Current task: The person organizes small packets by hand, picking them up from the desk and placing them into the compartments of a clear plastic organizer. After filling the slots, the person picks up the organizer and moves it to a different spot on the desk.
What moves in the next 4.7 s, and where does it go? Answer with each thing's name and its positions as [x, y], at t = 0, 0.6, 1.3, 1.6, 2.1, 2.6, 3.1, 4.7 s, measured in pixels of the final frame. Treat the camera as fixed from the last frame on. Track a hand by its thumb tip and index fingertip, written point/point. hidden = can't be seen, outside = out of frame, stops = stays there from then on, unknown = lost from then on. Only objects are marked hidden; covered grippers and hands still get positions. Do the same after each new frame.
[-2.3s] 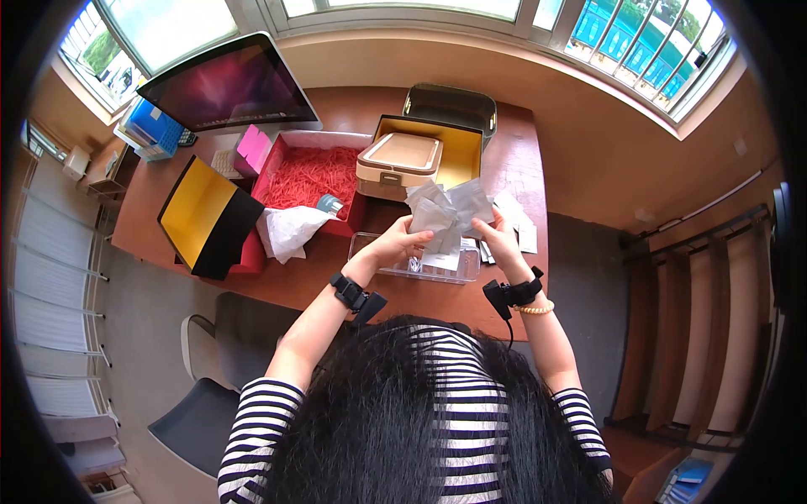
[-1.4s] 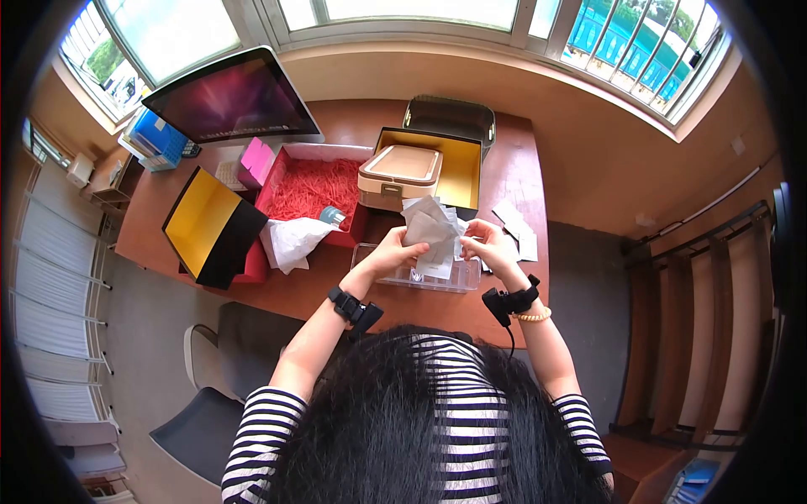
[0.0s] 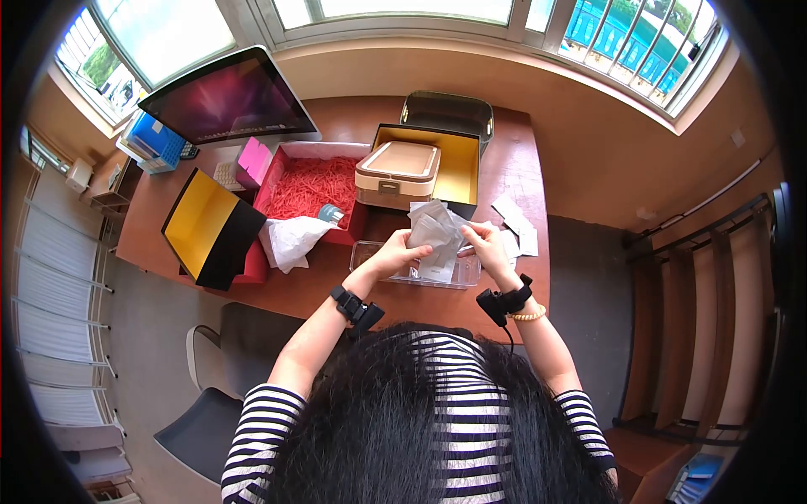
bunch of silver packets: [435, 236] [424, 227] [428, 233] [407, 229] [402, 232] [400, 236] [404, 236] [426, 244]
small silver packet: hidden [452, 222] [458, 236] [478, 253] [475, 264] [483, 261] [470, 268] hidden
left hand: [433, 248]/[432, 244] [423, 238]/[425, 231] [426, 244]/[426, 237] [408, 242]/[408, 236] [401, 243]/[401, 237] [401, 246]/[400, 240] [404, 246]/[403, 239] [429, 253]/[432, 241]
right hand: [463, 227]/[454, 226] [462, 228]/[462, 222] [457, 233]/[458, 236] [486, 244]/[491, 245] [481, 256]/[489, 257] [488, 251]/[494, 250] [467, 266]/[474, 266] [452, 243]/[457, 241]

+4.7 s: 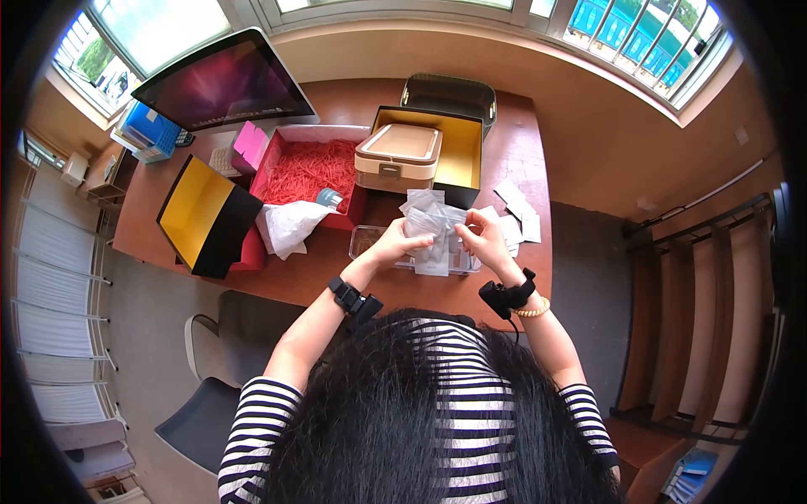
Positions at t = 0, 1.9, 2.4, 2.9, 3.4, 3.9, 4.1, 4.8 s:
bunch of silver packets: [429, 229] [411, 225] [410, 224] [425, 215] [421, 214] [438, 233] stops
small silver packet: [454, 224] [476, 251] hidden hidden hidden hidden hidden hidden
small silver packet: hidden hidden hidden hidden [459, 221] [450, 213] [448, 215] [466, 206]
left hand: [432, 239]/[435, 226] [418, 234]/[418, 224] [417, 232]/[416, 222] [431, 225]/[431, 215] [420, 221]/[421, 214] [434, 251]/[436, 238] [434, 255]/[434, 242] [437, 244]/[441, 233]
right hand: [455, 228]/[461, 227] [475, 254]/[480, 241] [472, 249]/[476, 241] [446, 243]/[453, 246] [474, 226]/[474, 231] [464, 217]/[468, 221] [457, 223]/[461, 224] [469, 213]/[467, 212]

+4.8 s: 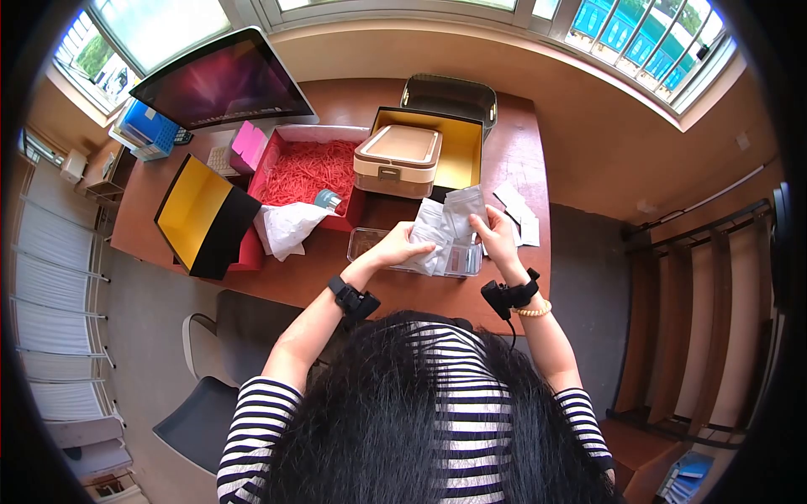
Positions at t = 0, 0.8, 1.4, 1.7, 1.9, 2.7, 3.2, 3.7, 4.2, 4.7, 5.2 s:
bunch of silver packets: [434, 234] [425, 227] [404, 229] [406, 230] [407, 230] [409, 233] [404, 233] [407, 233] [425, 236] [430, 236] [415, 215]
small silver packet: [465, 210] [454, 220] [476, 249] [462, 254] [462, 252] [460, 251] [458, 252] [456, 259] hidden hidden hidden
small silver packet: hidden hidden hidden hidden hidden hidden hidden hidden hidden [433, 258] [461, 242]
left hand: [436, 248]/[440, 237] [429, 236]/[433, 225] [408, 235]/[410, 226] [410, 236]/[410, 227] [411, 237]/[411, 228] [412, 241]/[413, 231] [410, 243]/[410, 232] [410, 243]/[411, 232] [429, 251]/[431, 237] [427, 238]/[430, 242] [410, 219]/[413, 228]
right hand: [469, 217]/[467, 217] [461, 223]/[460, 228] [486, 244]/[492, 246] [471, 250]/[479, 250] [471, 249]/[478, 247] [465, 247]/[469, 231] [460, 258]/[463, 231] [461, 253]/[462, 241] [442, 252]/[446, 247] [442, 248]/[449, 251] [470, 241]/[475, 233]

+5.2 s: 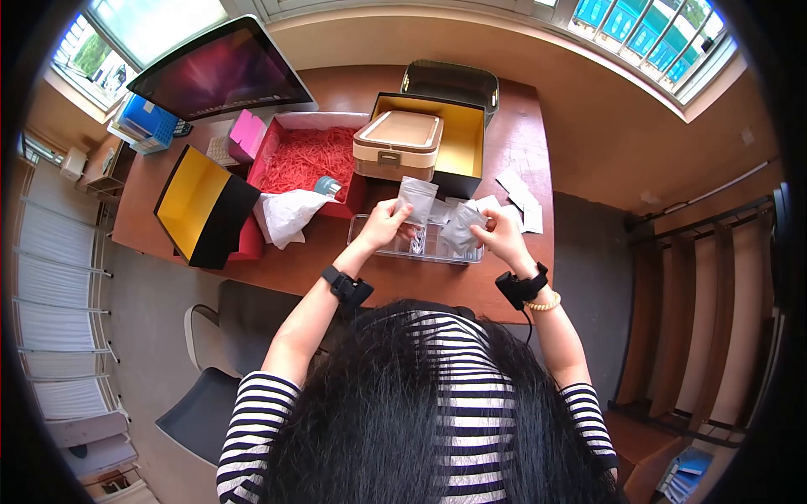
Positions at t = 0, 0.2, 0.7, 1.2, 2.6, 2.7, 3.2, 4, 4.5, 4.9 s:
bunch of silver packets: [416, 200] [408, 202] [414, 208] [414, 209] [410, 210] [415, 211] [452, 231] [457, 236] [458, 246] [458, 246]
small silver packet: [463, 228] [473, 228] [465, 231] [465, 237] [460, 244] [460, 244] hidden hidden hidden hidden
left hand: [411, 205]/[414, 214] [404, 206]/[407, 215] [409, 211]/[411, 222] [408, 214]/[412, 225] [405, 215]/[408, 226] [408, 215]/[410, 226] [440, 242]/[441, 246] [420, 225]/[423, 223] [426, 218]/[428, 216] [419, 207]/[423, 208]
right hand: [472, 227]/[477, 219] [481, 229]/[485, 223] [466, 235]/[470, 231] [463, 240]/[468, 237] [461, 245]/[473, 245] [461, 247]/[474, 248] [458, 227]/[459, 236] [462, 231]/[467, 234] [472, 219]/[476, 226] [532, 218]/[547, 211]

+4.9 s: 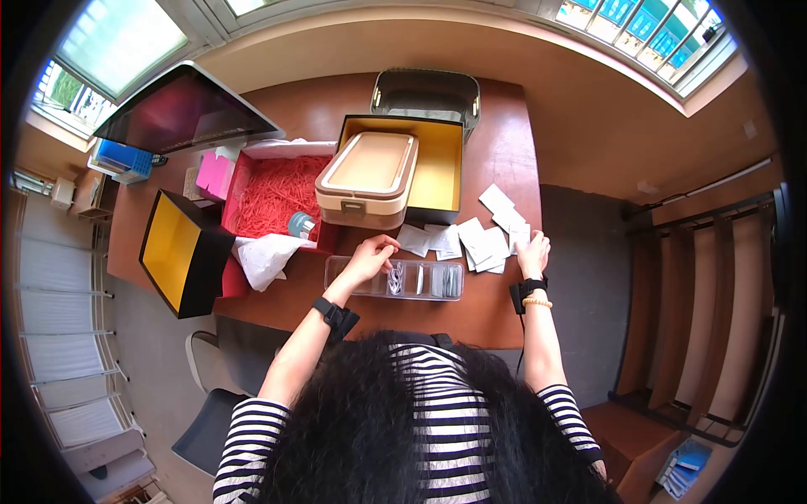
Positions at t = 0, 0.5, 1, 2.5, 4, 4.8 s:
small silver packet: [520, 238] [504, 217] [496, 204] [436, 275] [414, 281] [426, 283]
small silver packet: [496, 199] [496, 199] [486, 204] [398, 264] [403, 279] hidden
left hand: [393, 247]/[397, 247] [388, 236]/[392, 237] [389, 234]/[393, 236] [396, 278]/[387, 272] [408, 267]/[398, 279] [409, 285]/[399, 285]
right hand: [518, 241]/[534, 233] [510, 223]/[514, 210] [502, 209]/[505, 190] [440, 266]/[442, 265] [413, 293]/[416, 281] [437, 265]/[438, 261]

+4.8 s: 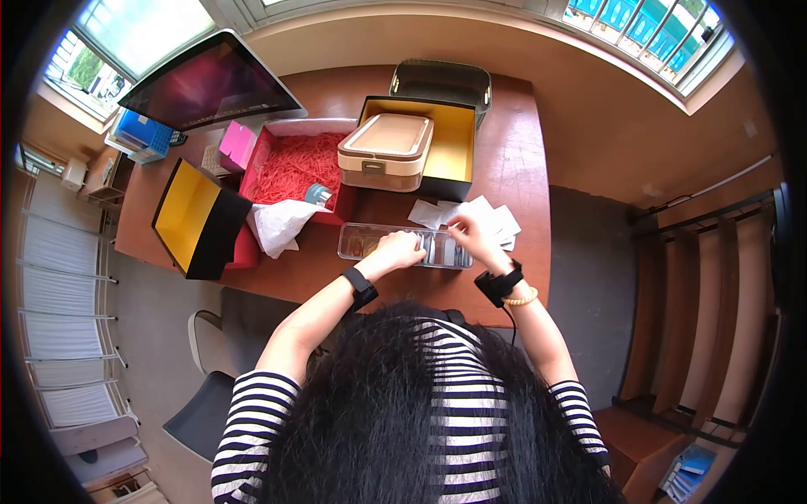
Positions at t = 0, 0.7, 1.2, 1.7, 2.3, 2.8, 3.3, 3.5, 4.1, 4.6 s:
few silver packets: [482, 213] [479, 213] [497, 209] [451, 224] [445, 241] [446, 237] [442, 239] [442, 239] [439, 236] [442, 232]
small silver packet: hidden hidden hidden [432, 214] [418, 239] [420, 241] [424, 244] [424, 244] stops
left hand: [423, 250]/[413, 252] [421, 252]/[411, 251] [422, 243]/[412, 246] [432, 224]/[428, 217] [418, 239]/[409, 234] [421, 238]/[411, 235] [432, 247]/[424, 249] [426, 247]/[417, 247] [412, 242]/[412, 242] [399, 239]/[405, 235]
right hand: [451, 231]/[451, 227] [484, 224]/[496, 210] [496, 219]/[503, 211] [457, 229]/[459, 222] [447, 239]/[457, 243] [447, 242]/[455, 237] [442, 245]/[448, 241] [443, 245]/[450, 243] [439, 240]/[450, 243] [442, 236]/[453, 236]

